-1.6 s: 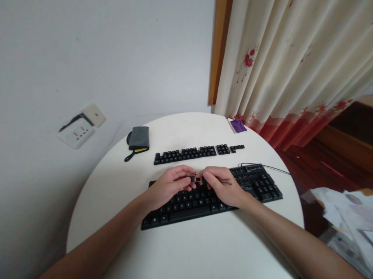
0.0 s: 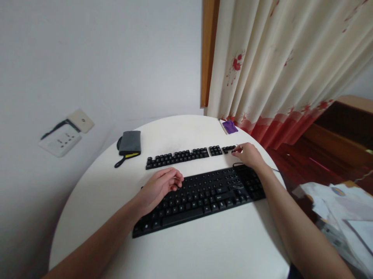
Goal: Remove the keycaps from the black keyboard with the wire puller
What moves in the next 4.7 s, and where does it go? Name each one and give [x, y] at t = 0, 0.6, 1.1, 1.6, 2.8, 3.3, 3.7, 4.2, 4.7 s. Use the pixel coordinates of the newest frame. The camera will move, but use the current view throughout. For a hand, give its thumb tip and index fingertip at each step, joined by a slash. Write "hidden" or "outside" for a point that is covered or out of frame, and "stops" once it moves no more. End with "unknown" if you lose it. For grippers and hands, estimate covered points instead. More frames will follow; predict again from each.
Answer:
wire keycap puller: [241, 151] [240, 151] [238, 150] [238, 150] [255, 159] [256, 161] [265, 170] [266, 168] [264, 170]
right hand: [234, 154]/[235, 152] [234, 156]/[236, 156] [233, 154]/[233, 152] [233, 153]/[232, 152] [247, 149]/[252, 163] [249, 151]/[252, 165] [258, 164]/[257, 174] [263, 155]/[259, 168] [252, 166]/[255, 175]

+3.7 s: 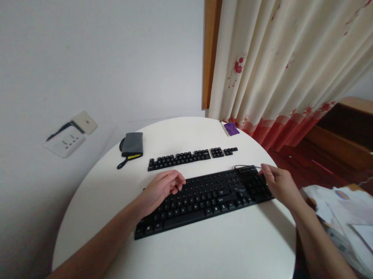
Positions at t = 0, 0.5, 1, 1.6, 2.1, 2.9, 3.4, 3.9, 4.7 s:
wire keycap puller: [266, 173] [268, 171] [265, 173] [275, 166] [208, 161] [197, 180] [196, 185] [199, 178] [195, 179]
small black keycap: hidden hidden hidden [256, 170] [192, 176] hidden hidden [187, 183] [183, 179]
left hand: [181, 173]/[183, 182] [181, 173]/[183, 182] [181, 174]/[183, 183] [181, 173]/[184, 183] [182, 176]/[188, 169] [188, 187]/[190, 184] [190, 188]/[190, 187] [188, 189]/[189, 181] [185, 185]/[181, 178]
right hand: [260, 166]/[259, 177] [264, 157]/[261, 170] [254, 168]/[257, 177] [266, 158]/[265, 170] [194, 159]/[200, 173] [186, 177]/[188, 189] [185, 181]/[187, 192] [191, 171]/[193, 184] [186, 183]/[184, 180]

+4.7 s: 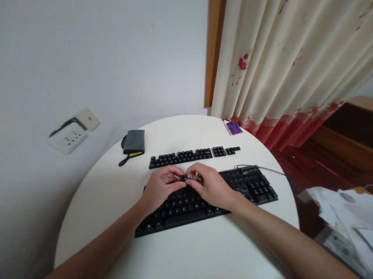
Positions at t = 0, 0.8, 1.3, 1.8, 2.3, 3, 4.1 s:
wire keycap puller: [196, 178] [249, 150] [248, 150] [246, 149] [246, 149] [264, 160] [270, 182]
small black keycap: [184, 178] [240, 155] [238, 154] [237, 152] stops
left hand: [187, 184]/[182, 177] [175, 168]/[180, 176] stops
right hand: [187, 182]/[186, 179] [242, 156]/[242, 155] [241, 157]/[241, 156] [239, 155]/[240, 154] [240, 155]/[240, 154] [256, 158]/[255, 163] [260, 178]/[266, 184]

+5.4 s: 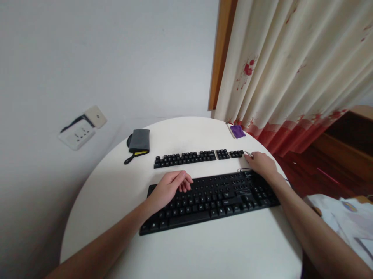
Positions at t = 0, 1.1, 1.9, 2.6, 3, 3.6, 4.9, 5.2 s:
wire keycap puller: [252, 157] [260, 158] [260, 158] [259, 160] [257, 158] [255, 158] [262, 155] [242, 161]
left hand: [188, 172]/[192, 184] [189, 171]/[192, 183] [190, 171]/[191, 183] [189, 171]/[192, 183] [190, 171]/[192, 183] [189, 171]/[191, 183] [184, 167]/[187, 178] [186, 168]/[188, 181]
right hand: [246, 155]/[251, 161] [251, 160]/[251, 160] [251, 160]/[251, 159] [250, 163]/[251, 161] [248, 161]/[249, 161] [246, 160]/[249, 161] [254, 154]/[253, 156] [241, 162]/[236, 161]

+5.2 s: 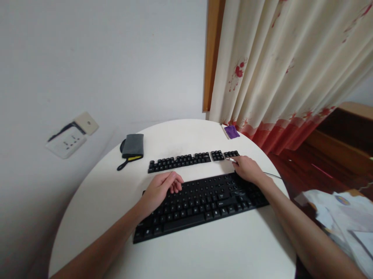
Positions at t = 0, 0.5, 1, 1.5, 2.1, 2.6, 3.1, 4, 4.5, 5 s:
wire keycap puller: [236, 162] [238, 160] [261, 145] [158, 191] [163, 188] [166, 184] [167, 183] stops
wide black keycap: hidden hidden [144, 219] [144, 219] [144, 219] [147, 217] [146, 215] [144, 218] [137, 200] [149, 180]
left hand: [179, 172]/[182, 185] [178, 172]/[181, 184] [154, 169]/[152, 179] [163, 173]/[162, 180] [156, 188]/[152, 196] [145, 227]/[149, 217] [146, 226]/[149, 219] [143, 225]/[147, 219] [143, 200]/[138, 200] [152, 182]/[154, 178]
right hand: [235, 163]/[230, 162] [237, 160]/[231, 158] [266, 134]/[248, 138] [147, 197]/[152, 197] [157, 182]/[158, 193] [159, 179]/[159, 190] [160, 178]/[159, 188] stops

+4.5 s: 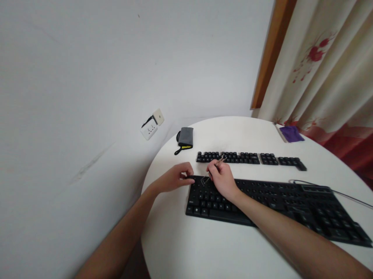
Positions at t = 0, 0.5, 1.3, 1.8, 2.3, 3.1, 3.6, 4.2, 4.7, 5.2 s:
wire keycap puller: [214, 170] [216, 169] [216, 170] [216, 170] [216, 170] [204, 181] [201, 190] [200, 197] [204, 180] [208, 173]
wide black keycap: [190, 177] [198, 165] stops
left hand: [194, 180]/[191, 178] [200, 167]/[201, 164] [198, 167]/[193, 159] [198, 166]/[193, 161] [198, 167]/[194, 161] [194, 159]/[192, 162] [195, 159]/[193, 162] [195, 159]/[193, 162] [196, 160]/[194, 163] [198, 164]/[197, 169]
right hand: [209, 163]/[207, 172] [210, 163]/[209, 172] [211, 163]/[209, 173] [210, 163]/[209, 173] [209, 164]/[208, 174] [197, 179]/[201, 188] [192, 193]/[202, 200] [189, 200]/[197, 204] [194, 179]/[200, 191] [200, 169]/[202, 182]

